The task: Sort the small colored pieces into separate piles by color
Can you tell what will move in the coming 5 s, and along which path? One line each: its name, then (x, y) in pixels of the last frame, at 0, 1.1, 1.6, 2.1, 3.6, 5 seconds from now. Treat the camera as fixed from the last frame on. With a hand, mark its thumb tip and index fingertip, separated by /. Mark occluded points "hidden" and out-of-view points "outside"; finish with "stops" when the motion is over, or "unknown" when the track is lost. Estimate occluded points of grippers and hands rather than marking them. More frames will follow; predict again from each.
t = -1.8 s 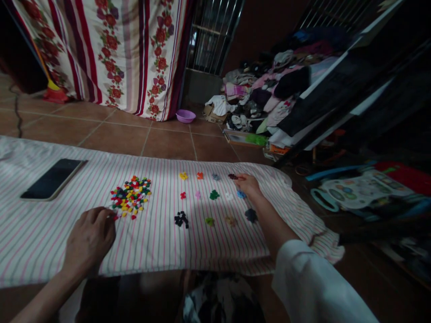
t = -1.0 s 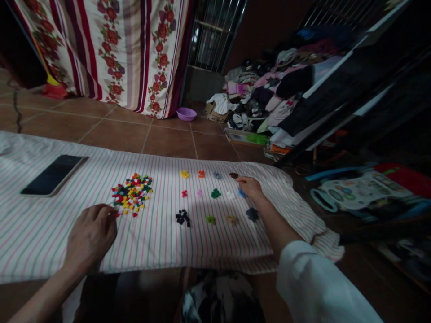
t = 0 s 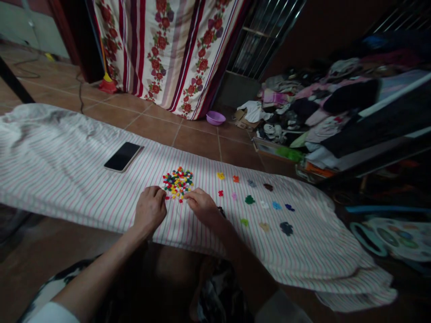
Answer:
small red piece: (181, 201) (182, 202) (209, 190) (221, 192) (219, 190) hidden
right hand: (190, 199)/(183, 199) (184, 203)/(181, 205) (213, 194)/(207, 192) (227, 197)/(220, 193) (217, 191)/(215, 187) (190, 191)/(185, 190)

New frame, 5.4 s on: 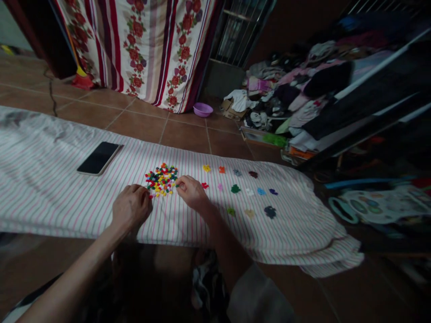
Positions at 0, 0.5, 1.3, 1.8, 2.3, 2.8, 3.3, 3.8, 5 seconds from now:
small dark green piece: (176, 185) (230, 179) (239, 186) (238, 186) (237, 185) hidden hidden hidden hidden
small dark green piece: hidden hidden hidden hidden hidden hidden hidden (166, 189) (184, 177)
right hand: (181, 188)/(176, 187) (232, 182)/(228, 179) (243, 191)/(236, 186) (241, 190)/(234, 185) (242, 190)/(235, 184) (216, 179)/(208, 175) (172, 190)/(167, 191) (171, 192)/(165, 192) (184, 180)/(184, 178)

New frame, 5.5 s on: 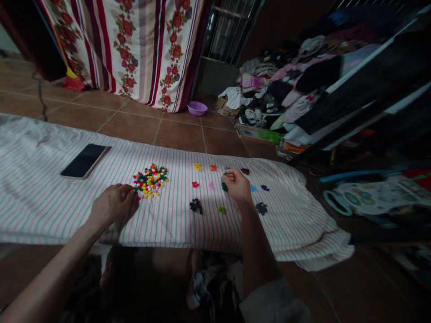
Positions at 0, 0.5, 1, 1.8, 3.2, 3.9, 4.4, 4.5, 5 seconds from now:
small dark green piece: (224, 174) (228, 181) (227, 183) hidden hidden hidden hidden hidden hidden
small dark green piece: hidden hidden hidden hidden (167, 172) (228, 180) (227, 183) (227, 184) hidden
right hand: (224, 177)/(224, 174) (232, 184)/(227, 180) (230, 185)/(224, 181) (182, 179)/(174, 177) (168, 174)/(166, 172) (230, 181)/(228, 179) (229, 186)/(226, 184) (229, 186)/(226, 183) (217, 179)/(213, 176)

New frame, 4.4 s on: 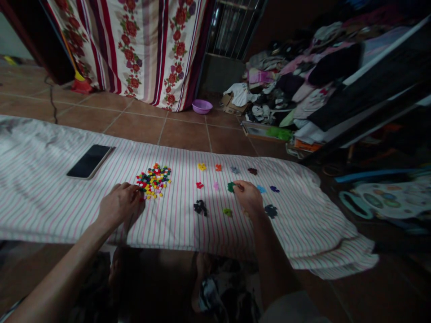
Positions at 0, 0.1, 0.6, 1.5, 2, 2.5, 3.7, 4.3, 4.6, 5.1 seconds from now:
small dark green piece: hidden hidden hidden (169, 178) (166, 176) (184, 171) (234, 184) hidden hidden hidden
right hand: (235, 187)/(232, 184) (235, 187)/(232, 184) (222, 179)/(218, 176) (170, 181)/(167, 178) (169, 179)/(165, 176) (186, 175)/(182, 172) (236, 187)/(232, 183) (213, 178)/(207, 174) (176, 180)/(169, 178) (165, 180)/(160, 180)

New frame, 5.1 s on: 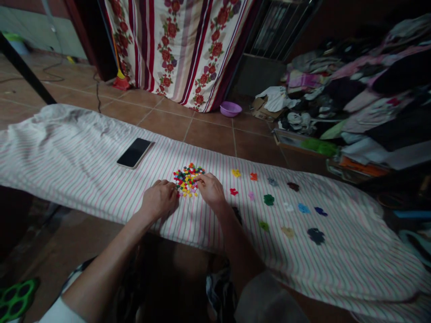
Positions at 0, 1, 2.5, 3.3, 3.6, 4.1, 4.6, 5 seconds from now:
small dark green piece: (195, 180) (197, 176) (279, 189) (271, 197) (271, 196) hidden hidden hidden
right hand: (199, 182)/(194, 181) (198, 179)/(196, 178) (279, 191)/(275, 186) (275, 201)/(266, 194) (275, 200)/(267, 193) (278, 198)/(270, 191) (237, 184)/(227, 179) (201, 185)/(192, 181)

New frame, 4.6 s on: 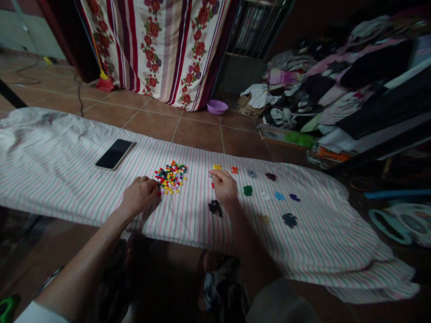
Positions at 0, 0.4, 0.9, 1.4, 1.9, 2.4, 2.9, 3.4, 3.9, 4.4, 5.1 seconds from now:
small red piece: hidden hidden (171, 179) (178, 173) (195, 170) (217, 179) (215, 181) hidden hidden hidden hidden
right hand: (216, 177)/(207, 173) (182, 181)/(174, 178) (174, 180)/(169, 178) (179, 175)/(175, 173) (197, 173)/(193, 169) (222, 182)/(213, 178) (222, 186)/(211, 179) (203, 181)/(196, 179) (182, 184)/(177, 184) (180, 183)/(178, 184) (181, 180)/(179, 180)

